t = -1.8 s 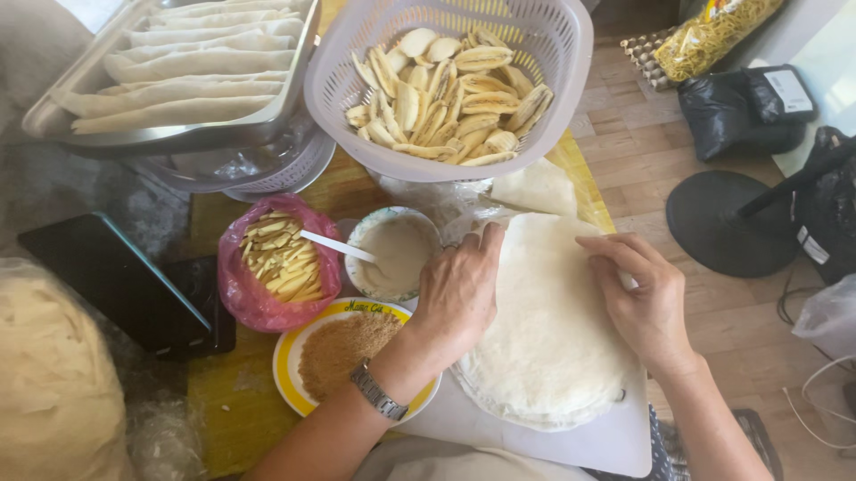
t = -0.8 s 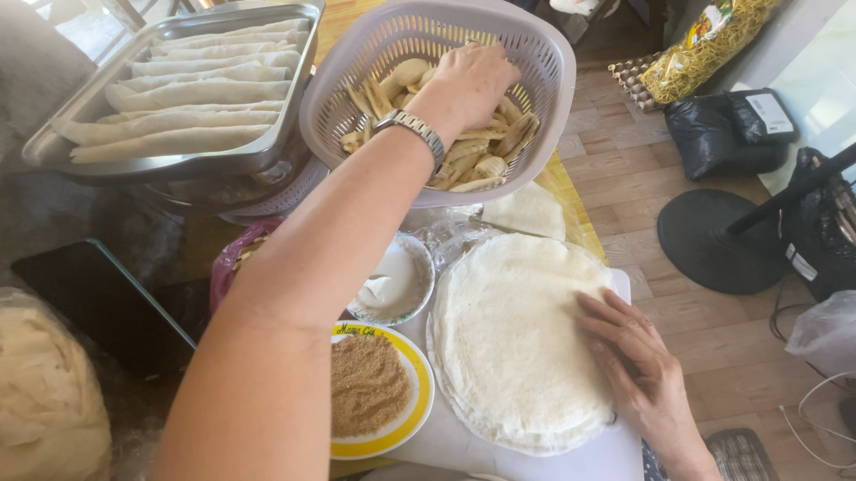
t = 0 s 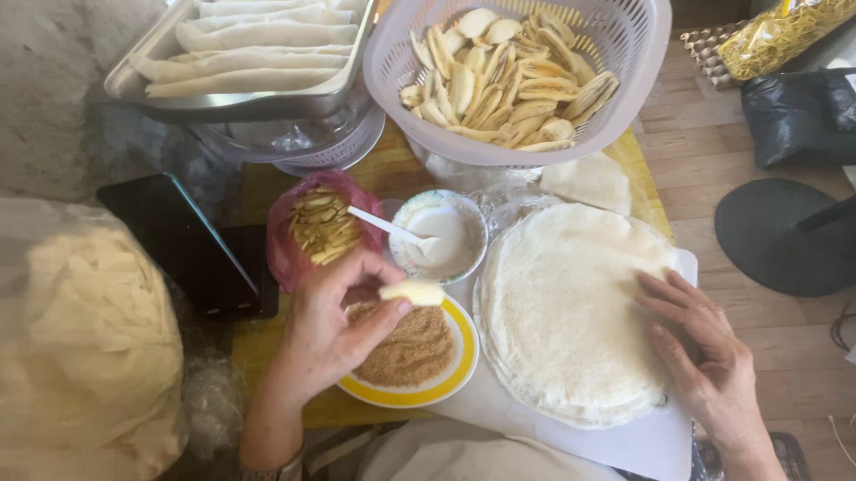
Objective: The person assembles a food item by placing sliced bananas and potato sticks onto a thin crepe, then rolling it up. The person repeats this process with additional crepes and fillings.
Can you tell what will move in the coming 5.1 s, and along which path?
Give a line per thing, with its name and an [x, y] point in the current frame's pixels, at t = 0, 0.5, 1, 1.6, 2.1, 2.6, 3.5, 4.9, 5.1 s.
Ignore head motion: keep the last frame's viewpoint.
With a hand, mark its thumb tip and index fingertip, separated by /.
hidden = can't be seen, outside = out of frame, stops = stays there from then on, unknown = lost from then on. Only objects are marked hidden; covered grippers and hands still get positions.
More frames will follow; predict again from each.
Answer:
short banana slice: [412, 293] [394, 328] [407, 326] [602, 344] [633, 342] [642, 350] [637, 350] hidden hidden
half-round piece of thin crepe: [588, 183] [588, 183] [588, 183] [588, 183] [588, 183] [588, 183] [580, 177] [617, 311] [620, 339]
left hand: [410, 298]/[401, 276] [379, 341]/[369, 311] [395, 344]/[392, 319] [582, 348]/[592, 329] [613, 339]/[623, 325] [603, 352]/[626, 327] [616, 359]/[629, 331] [575, 323]/[571, 304] [564, 333]/[565, 323]
right hand: [649, 333]/[639, 303] [646, 336]/[640, 306] [678, 337]/[657, 296] [676, 329]/[663, 286] [674, 331]/[659, 289] [677, 333]/[659, 298] [599, 176]/[607, 157] [646, 314]/[650, 264] [654, 337]/[655, 286]

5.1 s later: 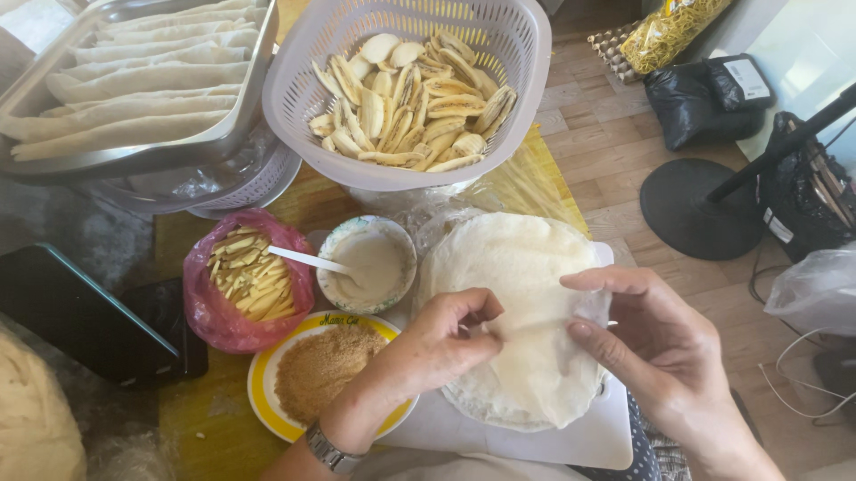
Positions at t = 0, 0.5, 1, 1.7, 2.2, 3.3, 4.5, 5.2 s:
short banana slice: hidden hidden [571, 344] [619, 389] [571, 310] [569, 340] stops
half-round piece of thin crepe: [546, 345] [519, 319] [510, 304] [502, 315] [514, 320] stops
left hand: [503, 344]/[504, 333] [454, 288]/[454, 270] [512, 344]/[525, 320] [603, 395]/[609, 376] [561, 328]/[569, 294] [494, 378]/[498, 359] [452, 322]/[474, 292] [468, 322]/[484, 295]
right hand: [579, 336]/[573, 287] [589, 312]/[576, 283] [565, 293]/[553, 280] [577, 291]/[570, 284] [594, 327]/[590, 294] [560, 384]/[554, 345] [593, 308]/[590, 288] [593, 329]/[588, 309]

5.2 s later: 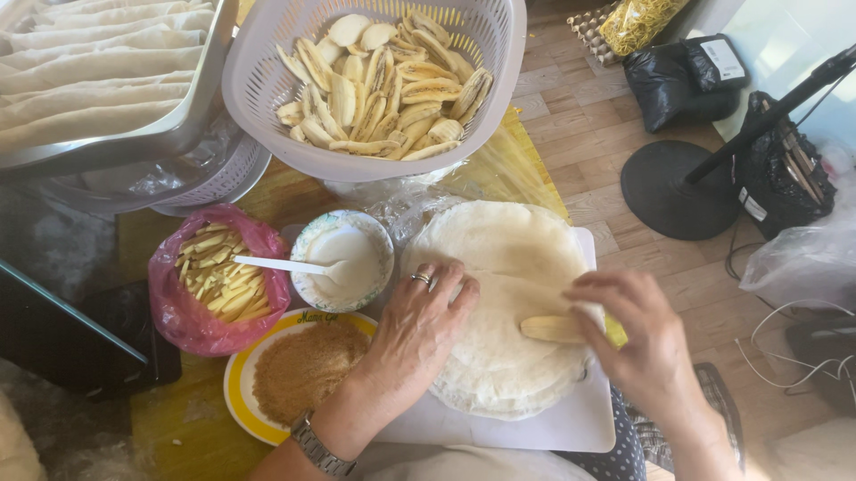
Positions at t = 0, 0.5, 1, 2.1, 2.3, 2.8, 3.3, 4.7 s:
long banana slice: hidden hidden hidden hidden hidden hidden [439, 47] [534, 305]
left hand: [451, 314]/[466, 285] [452, 310]/[467, 284] [451, 316]/[471, 284] [397, 195]/[399, 186] [400, 86]/[404, 76] [454, 84]/[458, 66] [448, 23]/[456, 22] [525, 323]/[536, 293]
right hand: [576, 315]/[571, 295] [551, 347]/[541, 320] [562, 347]/[571, 308] [565, 344]/[572, 296] [584, 324]/[587, 283] [601, 325]/[592, 289] [573, 336]/[579, 298] [552, 336]/[553, 304]

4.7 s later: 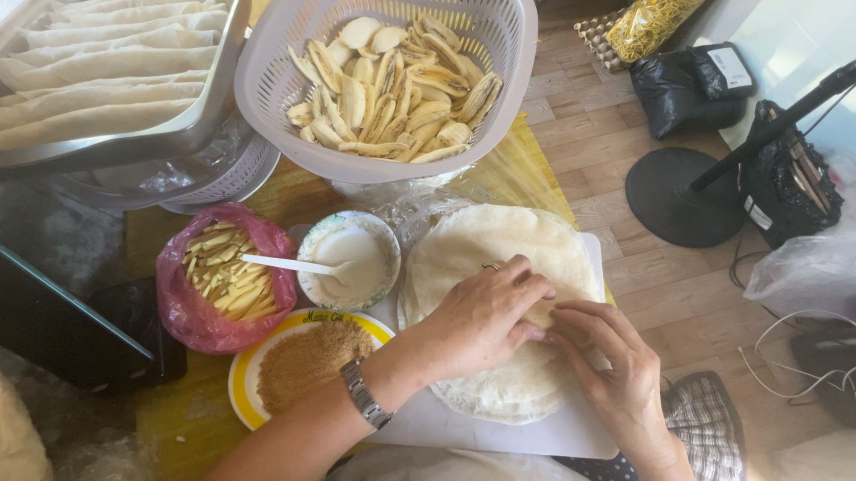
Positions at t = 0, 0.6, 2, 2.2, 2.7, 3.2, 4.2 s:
thin yellow potato stick: hidden hidden hidden hidden [314, 282] [544, 342] hidden
left hand: [530, 331]/[542, 300] [522, 344]/[543, 305] [223, 293]/[217, 281] [210, 298]/[214, 282] [286, 303]/[284, 283] [521, 348]/[525, 340] [545, 360]/[550, 348]
right hand: [557, 344]/[559, 312] [558, 347]/[557, 309] [589, 347]/[587, 305] [589, 347]/[586, 307] [587, 350]/[579, 308] [577, 345]/[571, 310] [576, 348]/[567, 314]

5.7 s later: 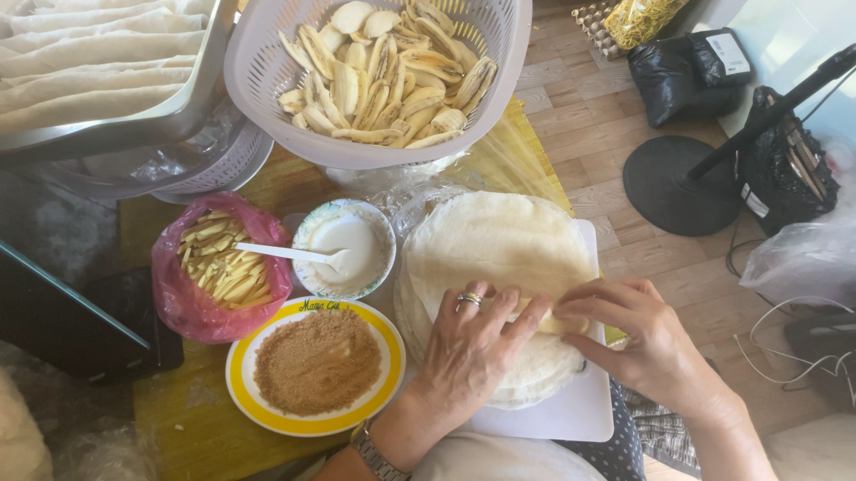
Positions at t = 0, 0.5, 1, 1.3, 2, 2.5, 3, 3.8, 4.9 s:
short banana slice: [564, 322] [542, 318] [548, 315] [544, 316] [541, 315] [544, 311] [545, 313] [538, 319] [539, 320]
left hand: [514, 327]/[543, 295] [513, 326]/[538, 293] [513, 325]/[537, 292] [511, 322]/[532, 287] [274, 270]/[270, 250] [196, 293]/[186, 260] [226, 203]/[236, 184] [346, 101]/[352, 45] [328, 85]/[326, 69]
right hand: [570, 344]/[563, 312] [560, 336]/[556, 316] [557, 335]/[552, 295] [556, 335]/[549, 295] [562, 339]/[543, 304] [571, 333]/[552, 299] [568, 333]/[553, 298] [559, 336]/[545, 304] [557, 338]/[546, 304]

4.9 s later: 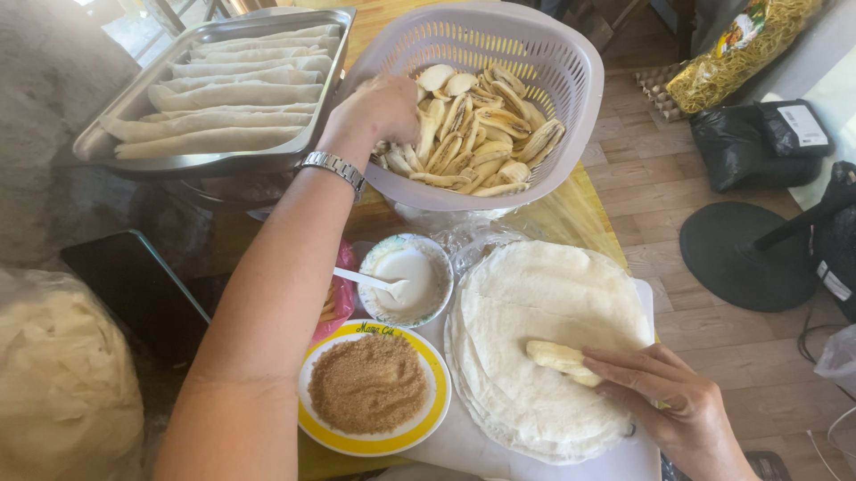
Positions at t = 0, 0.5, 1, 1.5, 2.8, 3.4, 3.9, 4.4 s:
left hand: [405, 132]/[405, 119] [399, 97]/[407, 78] [403, 97]/[411, 64] [420, 96]/[427, 60] [521, 395]/[544, 380] [534, 386]/[551, 370] [535, 376]/[544, 352] [532, 375]/[539, 361]
right hand: [602, 397]/[594, 360] [605, 394]/[595, 362] [598, 397]/[591, 360] [600, 396]/[591, 360] [600, 398]/[590, 359] [580, 397]/[585, 364] [571, 388]/[569, 368] [568, 395]/[566, 359]

